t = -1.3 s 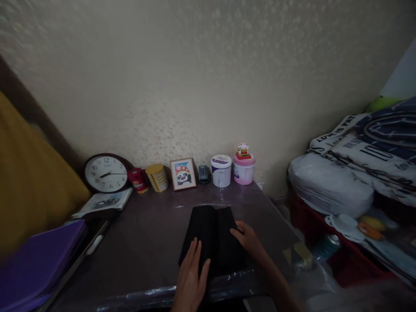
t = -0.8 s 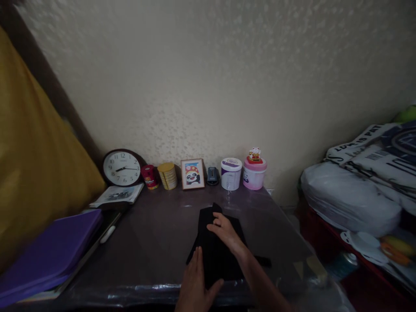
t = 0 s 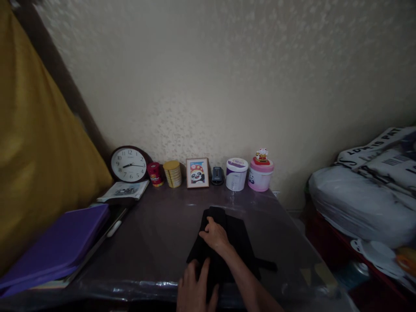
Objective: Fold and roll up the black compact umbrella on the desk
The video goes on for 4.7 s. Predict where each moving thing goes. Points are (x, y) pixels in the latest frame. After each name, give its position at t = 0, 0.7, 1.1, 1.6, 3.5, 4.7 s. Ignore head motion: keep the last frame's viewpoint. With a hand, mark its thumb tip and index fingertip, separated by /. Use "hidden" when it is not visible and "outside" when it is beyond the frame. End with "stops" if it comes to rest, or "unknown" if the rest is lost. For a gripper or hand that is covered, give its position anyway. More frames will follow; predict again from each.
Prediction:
left hand: (208, 285)/(206, 259) (208, 292)/(204, 255) (208, 294)/(200, 257) (210, 291)/(198, 256) unknown
right hand: (203, 233)/(204, 222) (204, 243)/(198, 238) (210, 249)/(201, 243) (208, 215)/(204, 218) (221, 252)/(218, 255) (236, 253)/(241, 242)

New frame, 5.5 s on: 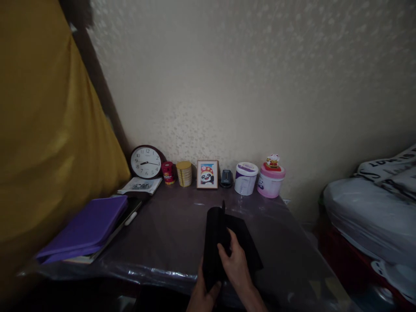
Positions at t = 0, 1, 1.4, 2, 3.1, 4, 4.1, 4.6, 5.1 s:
left hand: (219, 280)/(206, 256) (196, 265)/(199, 266) (215, 242)/(222, 239) (211, 225)/(212, 217) (219, 273)/(212, 245) unknown
right hand: (221, 244)/(225, 228) (202, 263)/(198, 255) (201, 267)/(195, 260) (203, 263)/(199, 268) (256, 247)/(257, 240) (251, 251)/(251, 243) (250, 250)/(252, 239) (241, 257)/(245, 248) (231, 249)/(235, 238)

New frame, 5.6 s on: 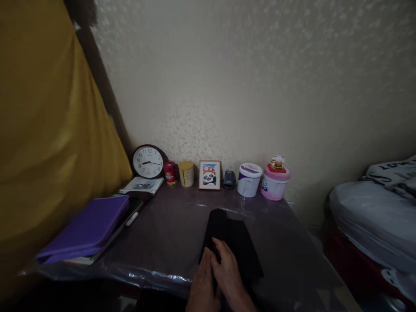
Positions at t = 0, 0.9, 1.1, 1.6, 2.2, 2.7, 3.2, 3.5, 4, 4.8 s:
left hand: (217, 282)/(212, 254) (220, 246)/(227, 241) (225, 239)/(231, 236) (220, 220)/(221, 212) (215, 255)/(217, 242) (221, 275)/(215, 246) (221, 274)/(216, 246) unknown
right hand: (214, 253)/(211, 238) (208, 275)/(199, 267) (209, 272)/(200, 267) (208, 269)/(202, 272) (211, 275)/(200, 268) (259, 253)/(258, 244) (253, 252)/(255, 241) (241, 258)/(241, 255) (228, 254)/(231, 239) (217, 261)/(209, 250)

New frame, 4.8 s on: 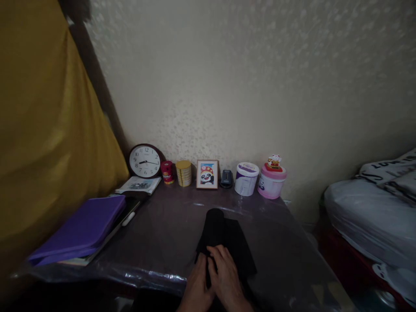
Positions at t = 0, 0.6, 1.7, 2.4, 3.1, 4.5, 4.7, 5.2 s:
left hand: (215, 281)/(207, 252) (221, 247)/(227, 238) (212, 237)/(215, 228) (218, 271)/(211, 244) (217, 270)/(210, 244) (213, 271)/(207, 249) (209, 277)/(205, 255) (222, 242)/(226, 234)
right hand: (214, 260)/(206, 249) (208, 267)/(202, 252) (214, 267)/(204, 261) (249, 247)/(247, 239) (247, 247)/(246, 238) (211, 250)/(208, 240) (211, 255)/(204, 245) (205, 269)/(198, 255)

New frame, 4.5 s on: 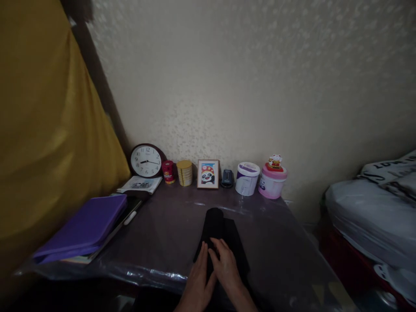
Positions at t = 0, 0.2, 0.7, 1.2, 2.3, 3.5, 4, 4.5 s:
black compact umbrella: (219, 243) (219, 242) (220, 243) (220, 244) (220, 243) (235, 248) (223, 245) (226, 250)
left hand: (214, 270)/(208, 248) (210, 276)/(206, 254) (222, 242)/(227, 234) (219, 224)/(222, 218) (210, 279)/(209, 251) (208, 277)/(213, 264) (210, 270)/(198, 248) (216, 281)/(202, 253)
right hand: (212, 249)/(209, 239) (212, 254)/(205, 245) (206, 268)/(199, 254) (207, 264)/(200, 265) (229, 277)/(216, 261) unknown

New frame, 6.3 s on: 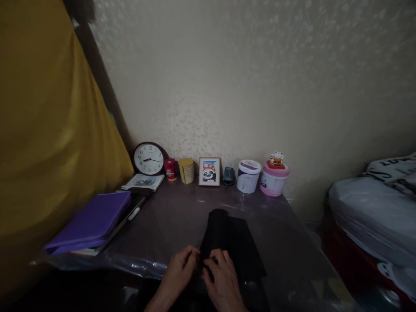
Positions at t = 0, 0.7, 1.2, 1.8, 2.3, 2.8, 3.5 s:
right hand: (209, 269)/(201, 264) (210, 270)/(206, 269) (210, 269)/(205, 271) (253, 248)/(251, 238) (256, 249)/(256, 238) (239, 258)/(243, 244) (214, 264)/(206, 253)

